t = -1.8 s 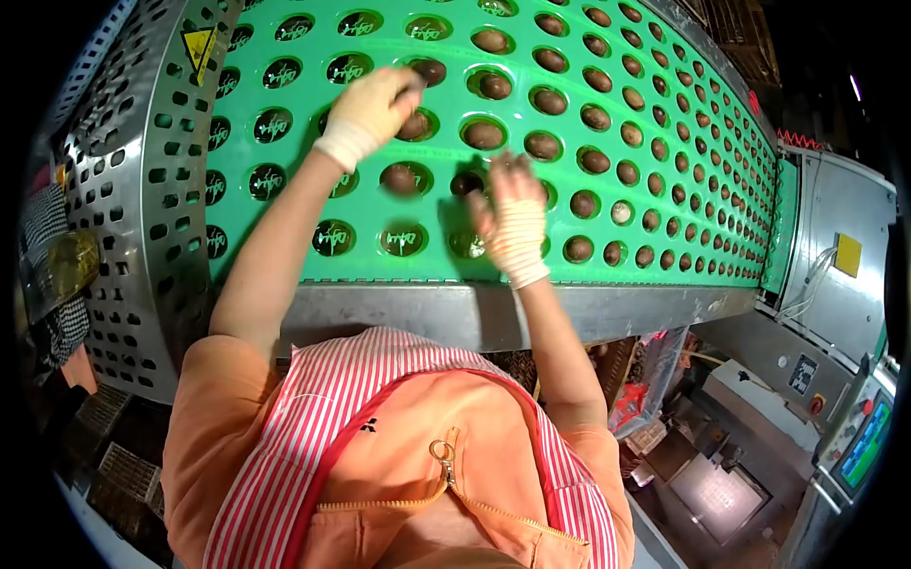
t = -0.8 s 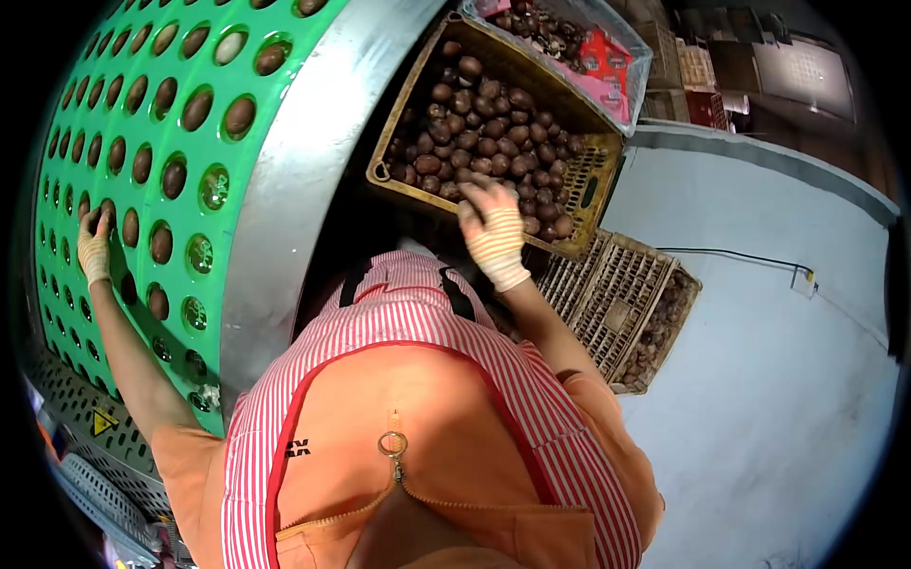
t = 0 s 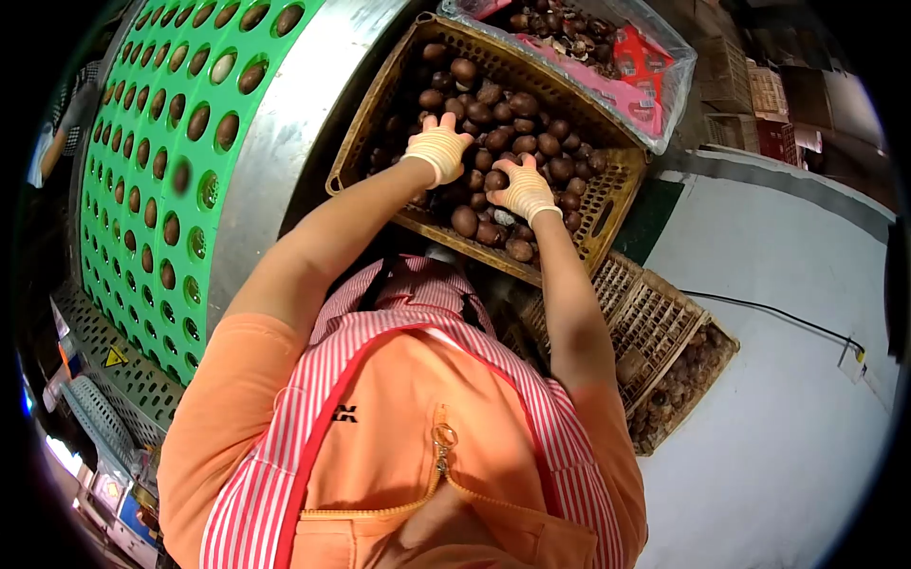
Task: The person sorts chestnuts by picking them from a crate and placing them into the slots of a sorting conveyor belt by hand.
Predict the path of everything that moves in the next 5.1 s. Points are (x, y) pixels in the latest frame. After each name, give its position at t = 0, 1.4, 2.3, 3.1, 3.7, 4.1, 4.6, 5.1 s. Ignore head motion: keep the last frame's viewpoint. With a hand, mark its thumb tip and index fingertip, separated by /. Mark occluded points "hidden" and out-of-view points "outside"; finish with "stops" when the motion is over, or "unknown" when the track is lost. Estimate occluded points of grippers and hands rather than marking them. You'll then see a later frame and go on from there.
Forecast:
handful of brown chestnuts: (444, 131) (161, 359) (143, 314) hidden hidden hidden hidden hidden
handful of brown chestnuts: (504, 176) (211, 213) (125, 288) hidden hidden hidden hidden hidden
handful of brown chestnuts: hidden hidden hidden hidden hidden hidden (497, 229) (504, 211)
left hand: (458, 168)/(468, 140) (165, 354)/(159, 346) (133, 303)/(126, 303) (178, 351)/(179, 350) (244, 229)/(225, 191) (461, 236)/(475, 182) (468, 240)/(463, 195) (472, 243)/(491, 198)
right hand: (494, 198)/(497, 169) (210, 240)/(206, 207) (132, 304)/(116, 294) (189, 358)/(174, 356) (561, 198)/(567, 188) (533, 265)/(542, 221) (493, 237)/(494, 207) (481, 213)/(491, 192)

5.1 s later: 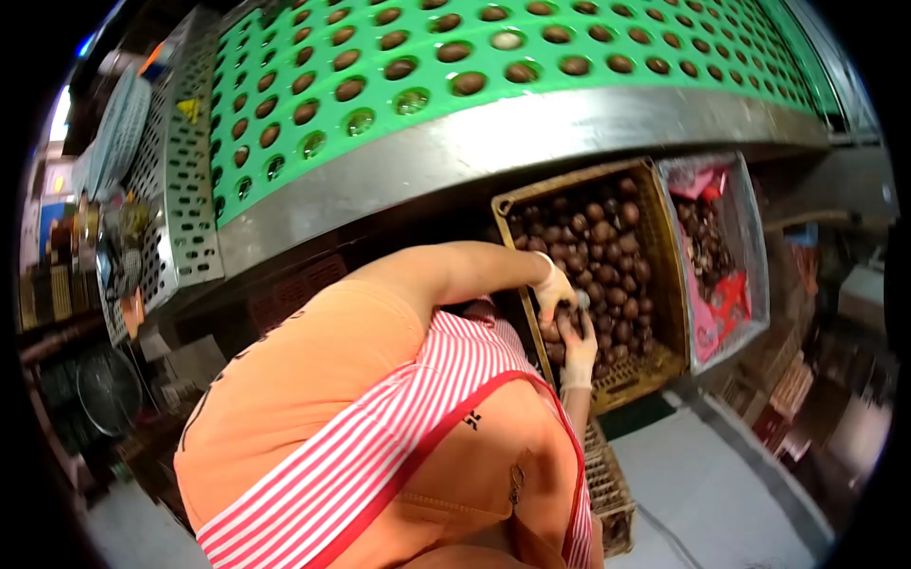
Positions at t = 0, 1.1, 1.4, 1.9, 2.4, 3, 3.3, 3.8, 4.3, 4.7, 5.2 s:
handful of brown chestnuts: (564, 306) (580, 282) (377, 152) (247, 183) (241, 192) (241, 192) (241, 192) hidden hidden hidden hidden
handful of brown chestnuts: (572, 327) (599, 355) (515, 198) (331, 123) (403, 104) (402, 102) (402, 102) hidden hidden hidden hidden
left hand: (537, 329)/(570, 311) (573, 298)/(579, 282) (382, 172)/(394, 136) (250, 173)/(246, 163) (255, 167)/(256, 153) (286, 152)/(265, 127) (275, 181)/(253, 161) (270, 173)/(255, 157) (331, 149)/(302, 120) (551, 289)/(588, 267) (552, 283)/(571, 269)
right hand: (562, 315)/(574, 307) (627, 336)/(608, 325) (496, 187)/(507, 176) (322, 135)/(323, 117) (399, 107)/(384, 89) (390, 145)/(389, 126) (387, 146)/(385, 128) (391, 155)/(393, 146) (596, 311)/(616, 308) (554, 309)/(580, 295) (548, 310)/(566, 297)

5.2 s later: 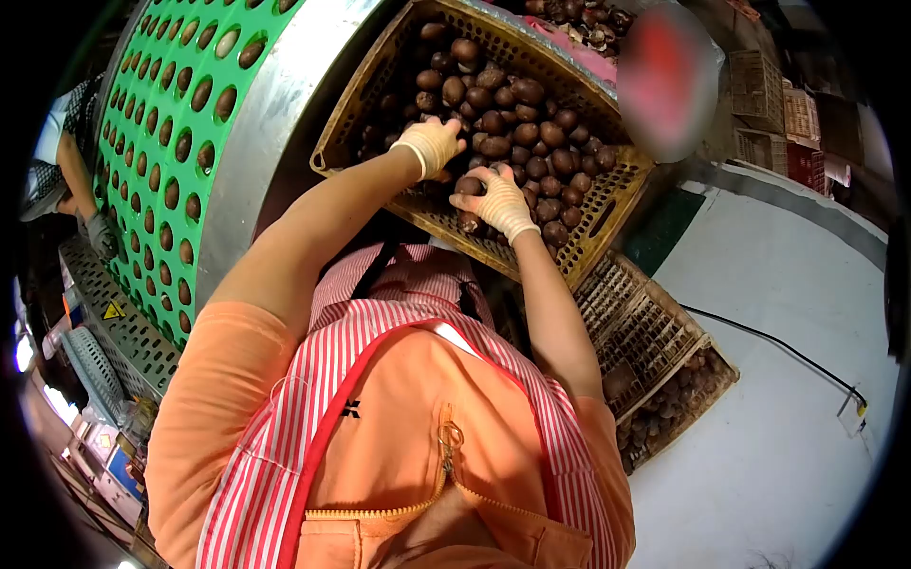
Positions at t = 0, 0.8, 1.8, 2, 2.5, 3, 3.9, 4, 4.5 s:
handful of brown chestnuts: (450, 138) (509, 157) (195, 250) (179, 289) (175, 317) (174, 323) (191, 277) (184, 272) (182, 245)
handful of brown chestnuts with one pale one: (473, 186) (577, 259) (236, 224) (212, 237) (199, 198) (200, 203) (186, 241) (177, 232) (173, 206)
left hand: (442, 176)/(453, 147) (493, 198)/(518, 166) (183, 245)/(206, 227) (160, 282)/(172, 261) (162, 329)/(178, 287) (161, 334)/(178, 295) (199, 281)/(191, 267) (192, 276)/(184, 263) (172, 235)/(159, 224)
right hand: (453, 205)/(470, 176) (619, 268)/(589, 230) (221, 246)/(226, 199) (210, 256)/(204, 226) (178, 176)/(188, 173) (178, 171)/(188, 183) (190, 240)/(179, 237) (181, 236)/(174, 234) (168, 217)/(163, 198)

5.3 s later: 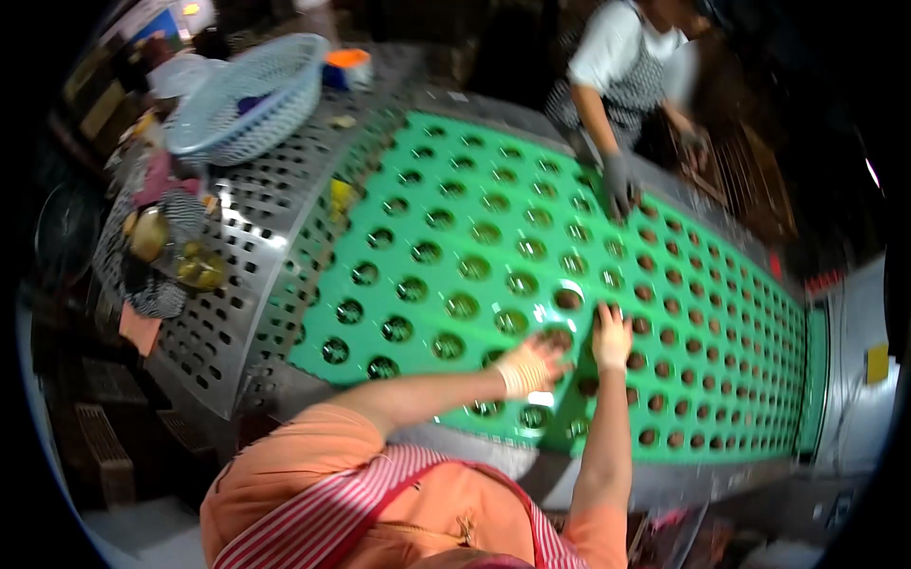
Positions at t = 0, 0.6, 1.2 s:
left hand: (551, 386)/(569, 363) (544, 440)/(565, 419) (659, 550)/(677, 532)
right hand: (598, 320)/(602, 302) (536, 482)/(560, 465) (597, 568)/(610, 563)

